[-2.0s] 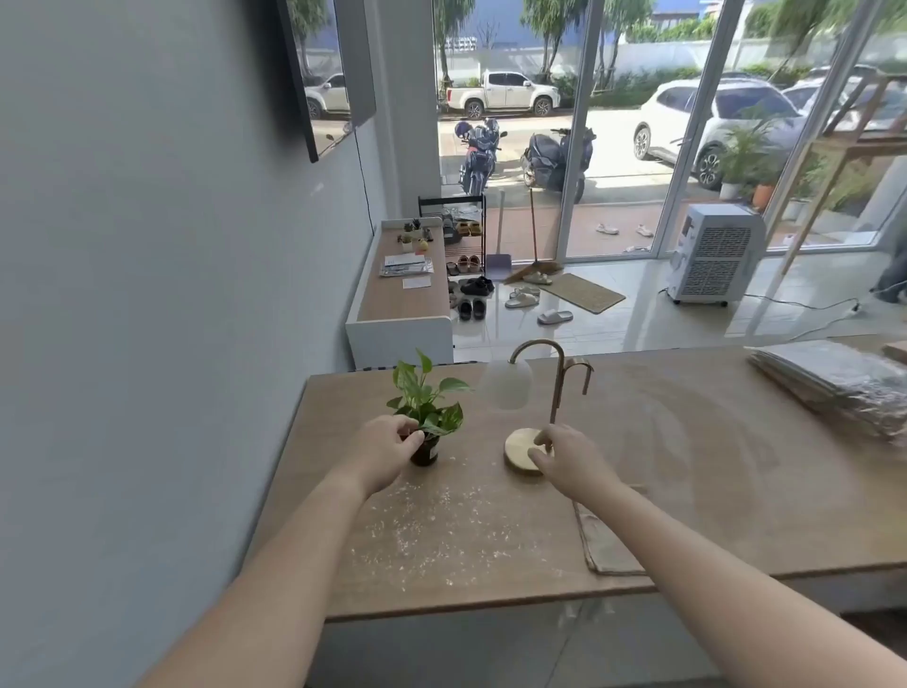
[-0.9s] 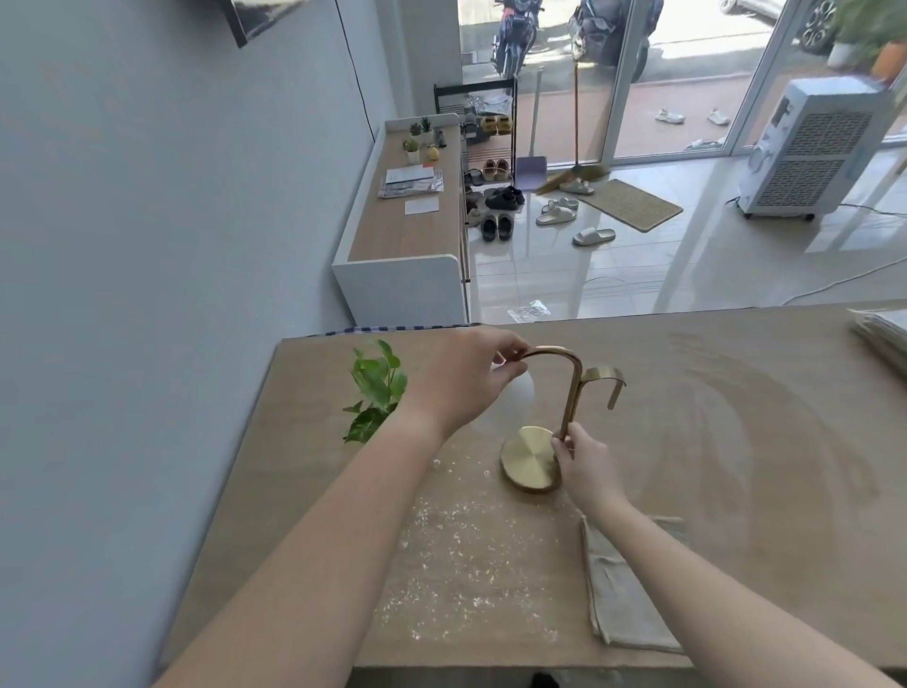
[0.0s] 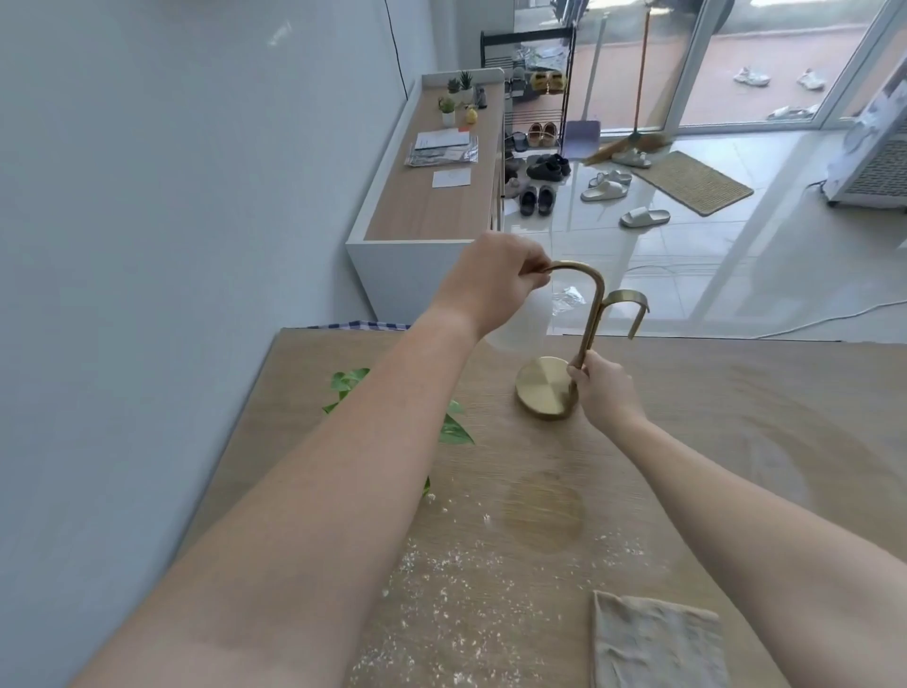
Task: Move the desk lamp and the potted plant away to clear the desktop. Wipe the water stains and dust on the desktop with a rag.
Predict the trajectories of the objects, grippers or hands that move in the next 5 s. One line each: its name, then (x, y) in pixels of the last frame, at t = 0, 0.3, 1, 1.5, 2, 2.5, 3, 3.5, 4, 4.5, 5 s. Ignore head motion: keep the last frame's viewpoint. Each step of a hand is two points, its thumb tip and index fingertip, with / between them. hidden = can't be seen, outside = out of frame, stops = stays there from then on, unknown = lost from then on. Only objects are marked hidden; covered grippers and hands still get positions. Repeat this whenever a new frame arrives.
green plant in black pot: (400, 426) (400, 426) (400, 426) (400, 426) (391, 415) (414, 340) (425, 328) stops
folded beige rag: (658, 645) (658, 645) (658, 645) (658, 645) (658, 645) (658, 645) (658, 645) (658, 645) (658, 645) (663, 682) (674, 577)
left hand: (541, 275)/(544, 274) (541, 274)/(545, 267) (266, 451)/(290, 452) (302, 469)/(342, 467) (294, 437)/(344, 430) (329, 339)/(378, 348) (364, 328)/(395, 337) (366, 355)/(381, 360) (285, 588)/(275, 545) (308, 618)/(284, 578) (309, 616)/(290, 576)
right hand: (577, 367)/(574, 377) (574, 369)/(572, 377) (451, 485)/(435, 475) (413, 475)/(403, 465) (413, 451)/(398, 442) (438, 369)/(424, 363) (444, 353)/(435, 349) (446, 382)/(457, 366) (565, 595)/(565, 547) (603, 677)/(605, 616) (615, 554)/(635, 517)

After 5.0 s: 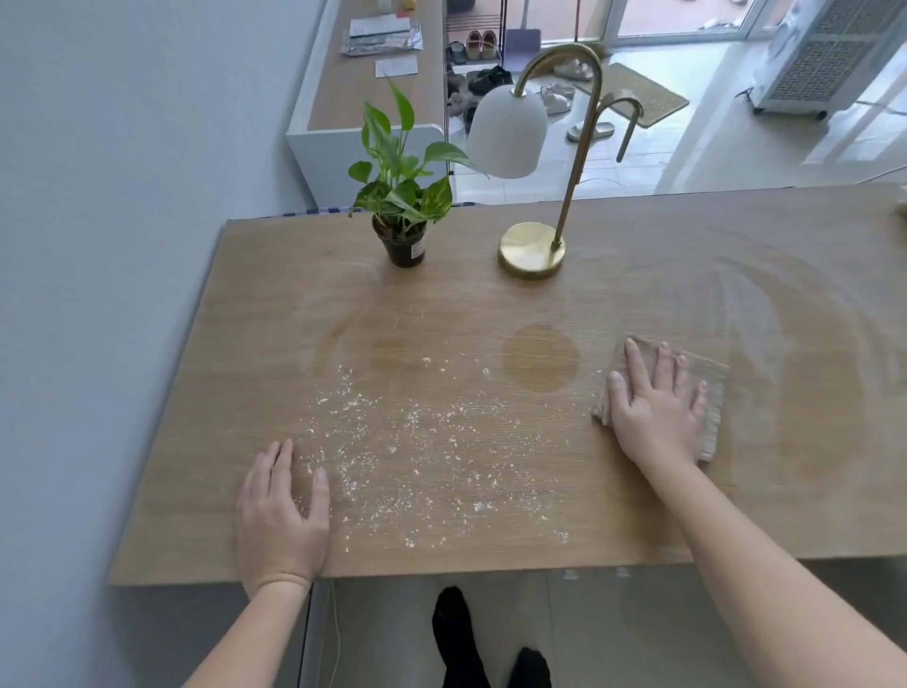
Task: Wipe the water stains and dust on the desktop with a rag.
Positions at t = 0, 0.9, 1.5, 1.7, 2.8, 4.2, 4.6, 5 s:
folded beige rag: (665, 399) (701, 407) (744, 415) (749, 453) (722, 373) (612, 325) (715, 429) (667, 503)
right hand: (617, 375)/(631, 344) (653, 393)/(656, 355) (696, 396)/(699, 361) (699, 439)/(699, 397) (674, 350)/(687, 324) (565, 313)/(572, 286) (668, 416)/(666, 377) (610, 485)/(627, 441)

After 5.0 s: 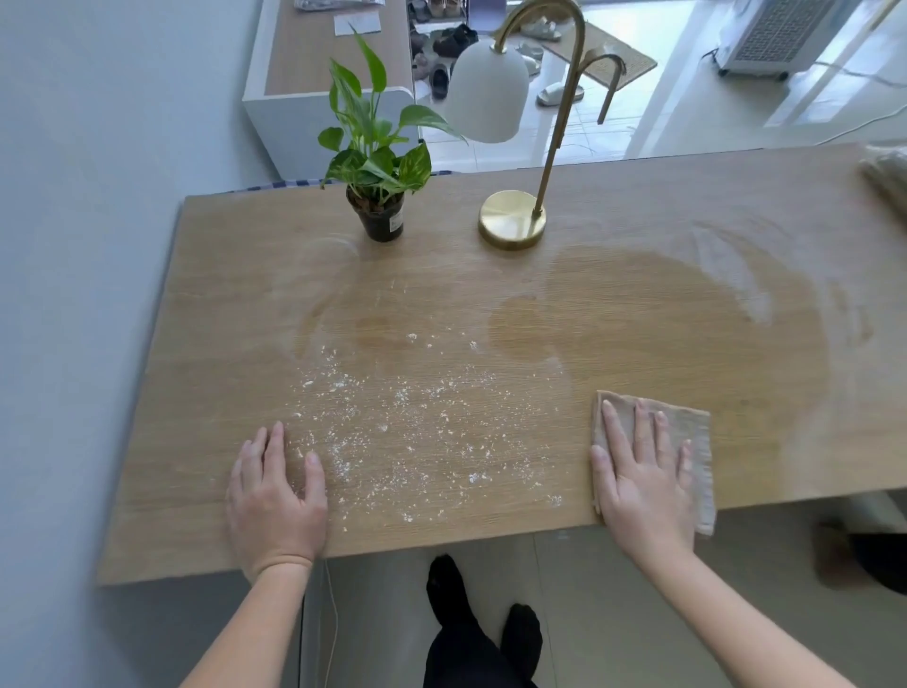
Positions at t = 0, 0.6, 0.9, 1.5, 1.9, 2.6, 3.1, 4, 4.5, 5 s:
folded beige rag: (653, 461) (651, 359) (595, 394) (618, 331) (542, 313) (577, 328) (590, 355) (573, 487) (549, 346) (546, 454)
right hand: (600, 448)/(614, 405) (602, 337)/(617, 306) (555, 394)/(546, 354) (581, 324)/(571, 292) (503, 310)/(493, 280) (537, 324)/(527, 293) (552, 359)/(536, 325) (531, 474)/(537, 430) (504, 335)/(511, 302) (498, 448)/(502, 401)

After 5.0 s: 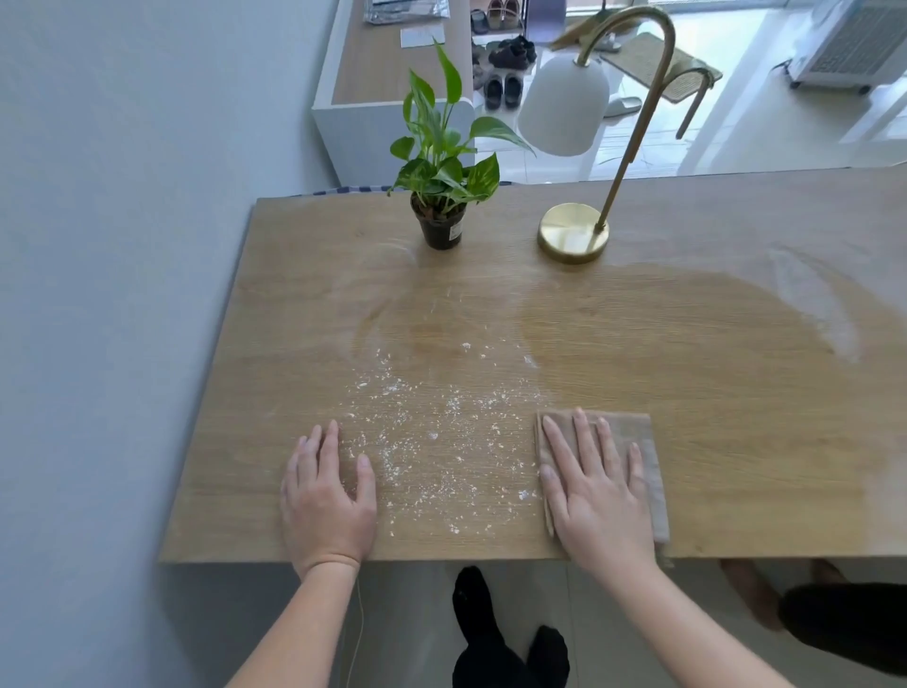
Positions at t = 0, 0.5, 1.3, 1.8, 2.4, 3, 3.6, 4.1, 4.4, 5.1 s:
folded beige rag: (602, 478) (589, 438) (579, 438) (531, 356) (504, 336) (511, 329) (569, 422) (544, 458) (608, 503) (620, 442)
left hand: (360, 456)/(330, 428) (360, 458)/(330, 429) (356, 458)/(328, 429) (289, 447)/(265, 418) stops
right hand: (552, 467)/(558, 419) (543, 432)/(546, 387) (535, 438)/(528, 394) (490, 357)/(481, 326) (467, 337)/(455, 309) (478, 330)/(462, 308) (535, 423)/(512, 399) (502, 448)/(492, 412) (561, 495)/(561, 447) (570, 426)/(574, 385)

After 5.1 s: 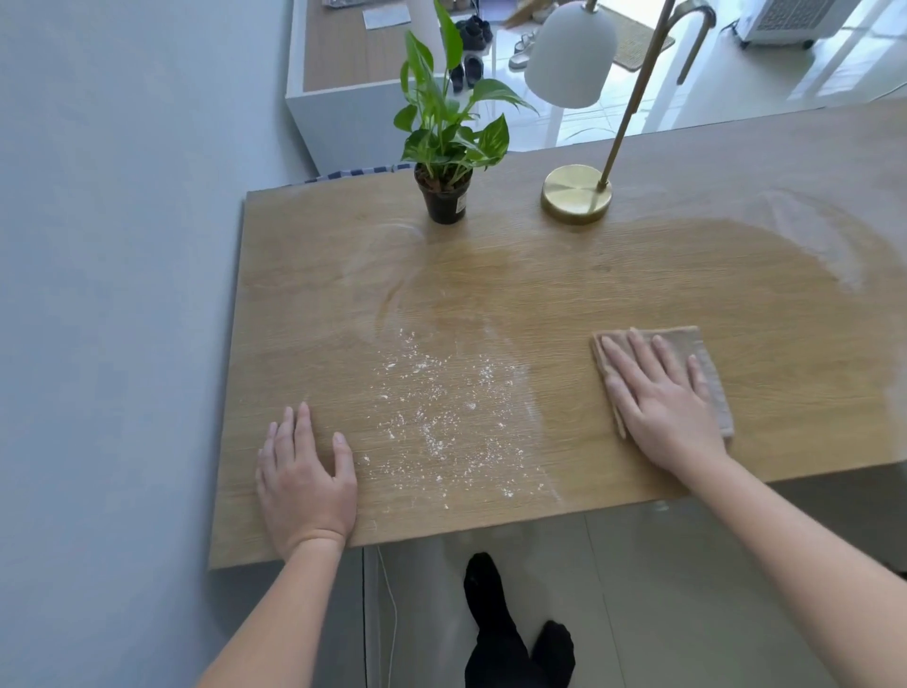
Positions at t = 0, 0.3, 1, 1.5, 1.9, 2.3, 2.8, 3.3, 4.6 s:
folded beige rag: (662, 384) (567, 375) (523, 375) (557, 395) (582, 470) (535, 423) (583, 391) (596, 367) (562, 447)
right hand: (611, 375)/(607, 337) (519, 376)/(508, 340) (478, 374)/(458, 359) (514, 387)/(494, 364) (534, 480)/(528, 432) (484, 411)/(497, 367) (533, 371)/(555, 334) (547, 363)/(544, 325) (518, 457)/(507, 410)

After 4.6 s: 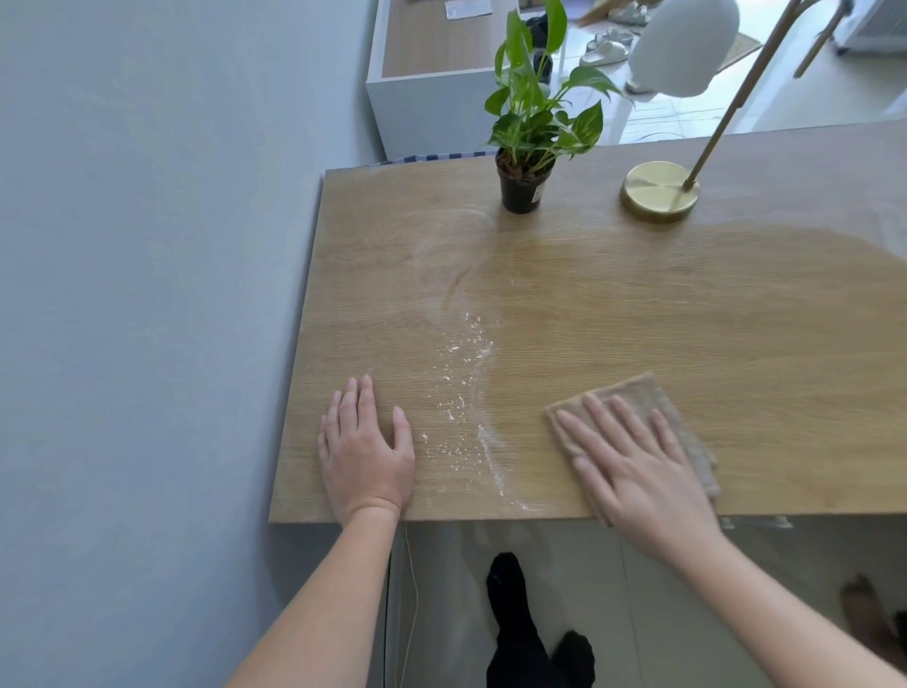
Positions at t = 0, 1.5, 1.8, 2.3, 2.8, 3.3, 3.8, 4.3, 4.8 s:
folded beige rag: (633, 447) (573, 373) (598, 354) (480, 336) (487, 317) (513, 299) (517, 326) (520, 386) (519, 409)
left hand: (394, 411)/(361, 381) (383, 411)/(358, 379) (347, 413)/(321, 379) stops
right hand: (584, 452)/(576, 404) (509, 372)/(514, 329) (557, 357)/(542, 324) (445, 344)/(422, 326) (437, 317)/(431, 288) (465, 292)/(461, 266) (480, 332)/(458, 313) (494, 400)/(462, 380) (485, 429)/(459, 402)

